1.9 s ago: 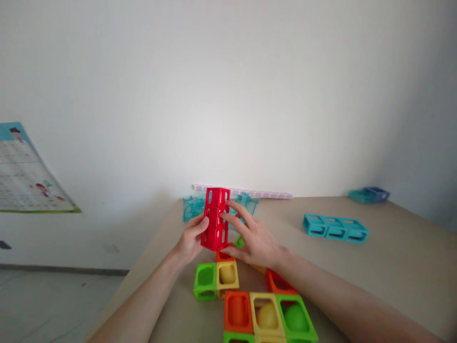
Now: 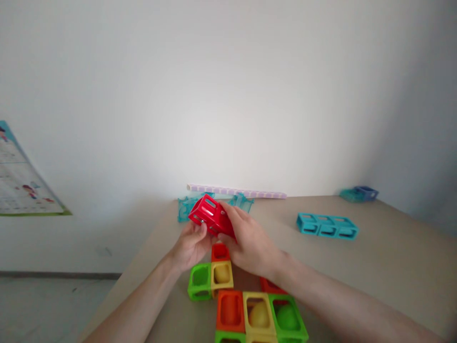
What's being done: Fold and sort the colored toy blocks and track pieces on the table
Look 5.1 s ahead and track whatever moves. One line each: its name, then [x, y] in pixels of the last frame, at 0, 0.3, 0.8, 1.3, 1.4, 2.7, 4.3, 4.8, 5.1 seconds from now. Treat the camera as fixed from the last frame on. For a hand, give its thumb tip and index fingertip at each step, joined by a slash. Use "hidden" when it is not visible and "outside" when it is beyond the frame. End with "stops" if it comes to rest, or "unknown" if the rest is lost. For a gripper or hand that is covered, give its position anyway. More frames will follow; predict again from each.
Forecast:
red three-cube block: [213, 217] [284, 216] [360, 263] stops
orange cube: [221, 252] [221, 252] [221, 252] [221, 252] [221, 252] [220, 254] [216, 250] [216, 245] [211, 233]
orange cube: [271, 287] [271, 287] [271, 287] [271, 287] [271, 287] [271, 287] [271, 287] [271, 287] [280, 295]
green cube: [199, 281] [199, 281] [199, 281] [199, 281] [199, 281] [199, 281] [196, 282] [185, 293] [185, 293]
yellow cube: [222, 276] [222, 276] [222, 276] [222, 276] [222, 276] [222, 276] [218, 274] [209, 283] [209, 283]
green cube: [238, 246] [238, 246] [238, 246] [238, 246] [238, 246] [240, 247] [238, 267] [230, 273] [230, 273]
yellow cube: hidden [256, 256] [256, 256] [256, 256] [256, 256] [255, 256] [259, 267] [242, 257] [242, 257]
left hand: [206, 220]/[214, 208] [191, 211]/[201, 203] [187, 216]/[189, 207] [188, 217]/[190, 209] [188, 218]/[190, 209] [227, 245]/[226, 250] [223, 237]/[224, 246] [214, 243]/[217, 239] [207, 233]/[210, 223]
right hand: [225, 234]/[217, 204] [299, 225]/[279, 203] [357, 259]/[334, 229] [329, 240]/[320, 224] [332, 241]/[324, 222] [248, 247]/[244, 238] [247, 251]/[249, 266] [252, 247]/[248, 248] [269, 283]/[274, 279]

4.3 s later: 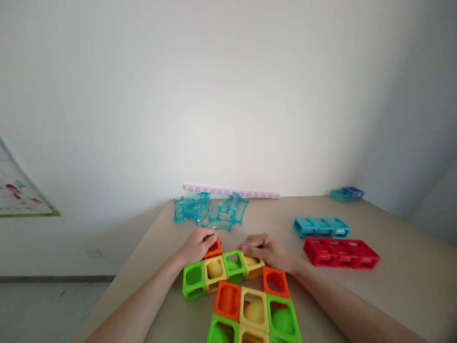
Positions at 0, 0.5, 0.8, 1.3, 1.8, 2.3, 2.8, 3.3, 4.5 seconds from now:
orange cube: [213, 249] [213, 244] [207, 232] [205, 242] [206, 253] [205, 256] [205, 258] [211, 232] [209, 250]
orange cube: [276, 283] [276, 283] [273, 289] [262, 276] [262, 272] [256, 255] [252, 239] [243, 236] [231, 254]
orange cube: [228, 300] [228, 300] [228, 300] [219, 307] [221, 303] [223, 292] stops
green cube: [194, 280] [184, 290] stops
yellow cube: [215, 272] [207, 280] stops
yellow cube: [253, 264] [238, 255] [238, 255] [238, 255] [238, 255] [238, 255] [238, 255] [238, 255] hidden
yellow cube: [253, 309] [253, 309] [253, 309] [246, 307] [247, 301] [245, 285] [241, 278] stops
green cube: [283, 320] [283, 320] [283, 320] [273, 310] [272, 303] [266, 281] [257, 268] stops
green cube: [223, 332] [223, 332] [223, 332] [218, 338] [221, 336] [230, 329] [236, 324] stops
yellow cube: [254, 336] [252, 337] [251, 337] [249, 338] [252, 335] [258, 323] [258, 308] stops
left hand: [219, 236]/[220, 245] [210, 242]/[213, 238] [203, 232]/[206, 223] [212, 231]/[222, 234] [216, 248]/[221, 251] [217, 251]/[221, 254] [218, 258]/[221, 258] [213, 242]/[219, 225] [222, 246]/[233, 247]
right hand: [243, 249]/[244, 263] [247, 245]/[243, 246] [263, 279]/[268, 275] [251, 269]/[258, 274] [248, 260]/[266, 269] [254, 238]/[263, 252] [257, 226]/[266, 245] [254, 233]/[251, 235] [247, 250]/[237, 244]

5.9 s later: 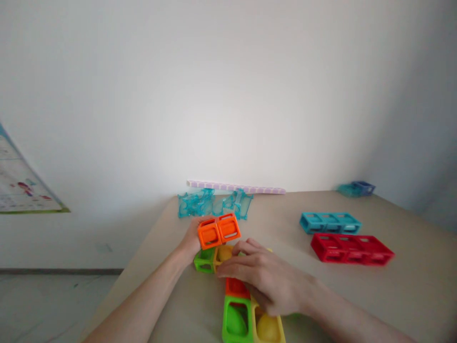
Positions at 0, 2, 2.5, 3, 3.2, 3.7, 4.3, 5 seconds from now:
orange cube: [238, 287] [234, 273] [239, 263] [255, 260] [259, 265] [247, 275] [250, 276] [241, 274]
green cube: [238, 319] [227, 312] [216, 270] [229, 254] [233, 253] [221, 267] [225, 268] [219, 273]
yellow cube: [268, 326] [257, 326] [222, 306] [230, 286] [234, 287] [219, 304] [223, 306] [223, 309]
right hand: [246, 287]/[221, 277] [246, 287]/[244, 285] [249, 274]/[237, 265] [257, 277]/[242, 268] [260, 274]/[242, 269] [254, 289]/[235, 272] [253, 286]/[240, 276] [242, 285]/[230, 277]

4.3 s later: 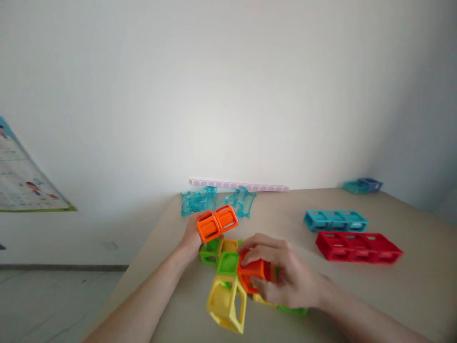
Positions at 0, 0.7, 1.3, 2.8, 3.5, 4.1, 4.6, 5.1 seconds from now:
orange cube: [208, 227] [212, 235] [205, 245] [210, 241] [210, 244] [222, 225] [220, 229] [218, 236]
orange cube: [227, 218] [233, 230] [229, 240] [233, 241] [235, 246] [246, 230] [244, 233] [242, 238]
orange cube: [253, 274] [244, 273] [249, 268] [257, 242] [261, 250] [272, 235] [270, 235] [267, 240]
green cube: [228, 266] [222, 271] [224, 269] [238, 270] stops
yellow cube: [226, 304] [227, 307] [228, 300] [242, 305] stops
left hand: [220, 220]/[220, 221] [225, 224]/[226, 227] [225, 237]/[221, 236] [227, 236]/[227, 235] [228, 232]/[234, 218] [224, 241]/[228, 211] [233, 247]/[229, 220] [232, 254]/[232, 227]
right hand: [257, 284]/[243, 274] [245, 283]/[234, 275] [248, 272]/[245, 269] [258, 264]/[251, 220] [257, 263]/[254, 239] [258, 247]/[262, 230] [258, 248]/[263, 232] [256, 252]/[258, 226]

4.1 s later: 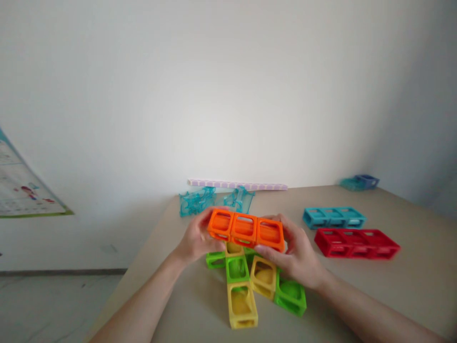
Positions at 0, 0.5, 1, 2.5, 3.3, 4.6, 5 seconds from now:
orange cube: [221, 225] [219, 229] [217, 236] [360, 275] stops
orange cube: [244, 230] [242, 232] [240, 237] [399, 281] stops
orange cube: [271, 234] [269, 234] [266, 239] [434, 284] stops
green cube: [216, 260] [216, 260] [216, 260] [216, 260] [216, 260] [213, 251] [210, 252]
yellow cube: [235, 249] [235, 249] [235, 249] [235, 249] [235, 249] [232, 245] [228, 255]
yellow cube: [275, 249] [275, 249] [275, 249] [275, 249] [275, 249] [266, 243] [265, 248]
yellow cube: [264, 277] [264, 277] [264, 277] [264, 277] [264, 277] [264, 277] [265, 289]
green cube: [238, 269] [238, 269] [238, 269] [238, 269] [238, 269] [238, 269] [232, 282]
yellow cube: [242, 305] [242, 305] [242, 305] [242, 305] [242, 305] [242, 305] [237, 322]
left hand: [222, 241]/[226, 211] [231, 247]/[227, 220] [231, 254]/[230, 227] [220, 224]/[216, 209] [221, 225]/[221, 214] [223, 238]/[229, 238] [221, 238]/[226, 242]
right hand: [257, 246]/[261, 229] [257, 247]/[262, 231] [255, 252]/[257, 226] [434, 283]/[406, 259] [343, 237]/[336, 212] [253, 237]/[247, 238] [248, 237]/[243, 242]

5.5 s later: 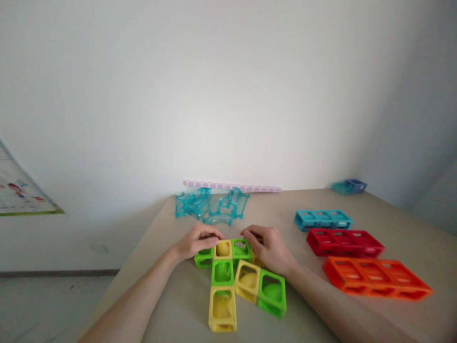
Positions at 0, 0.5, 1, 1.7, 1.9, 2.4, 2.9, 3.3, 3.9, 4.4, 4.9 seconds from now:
green cube: [204, 255] [195, 250] [197, 251] [198, 251] [199, 252] [198, 253] [192, 274] [192, 272] [186, 268] [187, 256] [183, 250]
yellow cube: [223, 250] [213, 240] [214, 238] [214, 244] [216, 248] [215, 243] [209, 253] [210, 253] [206, 256] [206, 251] [201, 245]
green cube: [241, 250] [232, 244] [232, 244] [234, 247] [239, 238] [242, 233] [235, 237] [235, 237] [226, 253] [222, 260] [214, 267]
yellow cube: [256, 254] [249, 251] [249, 250] [251, 251] [252, 245] [254, 241] [253, 243] [251, 243] [246, 256] [242, 262] [235, 268]
yellow cube: [248, 281] [239, 272] [238, 272] [240, 275] [239, 263] [240, 255] [238, 259] [237, 261] [238, 282] [237, 291] [230, 296]
green cube: [272, 293] [259, 291] [258, 291] [262, 292] [257, 282] [256, 276] [257, 279] [257, 280] [261, 295] [263, 302] [257, 301]
green cube: [223, 272] [214, 259] [215, 258] [215, 266] [214, 272] [217, 264] [220, 274] [219, 275] [210, 280] [201, 273] [194, 265]
yellow cube: [223, 309] [216, 290] [214, 288] [217, 297] [212, 306] [221, 294] [236, 299] [233, 304] [218, 316] [196, 308] [186, 297]
left hand: [221, 242]/[226, 243] [215, 238]/[218, 239] [213, 235]/[217, 234] [218, 262]/[222, 246] [218, 265]/[223, 249] [219, 255]/[225, 235] [217, 254]/[224, 233] [219, 252]/[226, 234] [211, 253]/[220, 246] [213, 243]/[212, 245] [208, 237]/[206, 243]
right hand: [244, 232]/[240, 240] [247, 232]/[240, 236] [240, 255]/[233, 243] [239, 258]/[232, 241] [240, 250]/[235, 235] [242, 242]/[239, 227] [240, 246]/[236, 228] [239, 248]/[235, 230] [239, 266]/[230, 247] [240, 279]/[226, 256] [259, 312]/[226, 264]

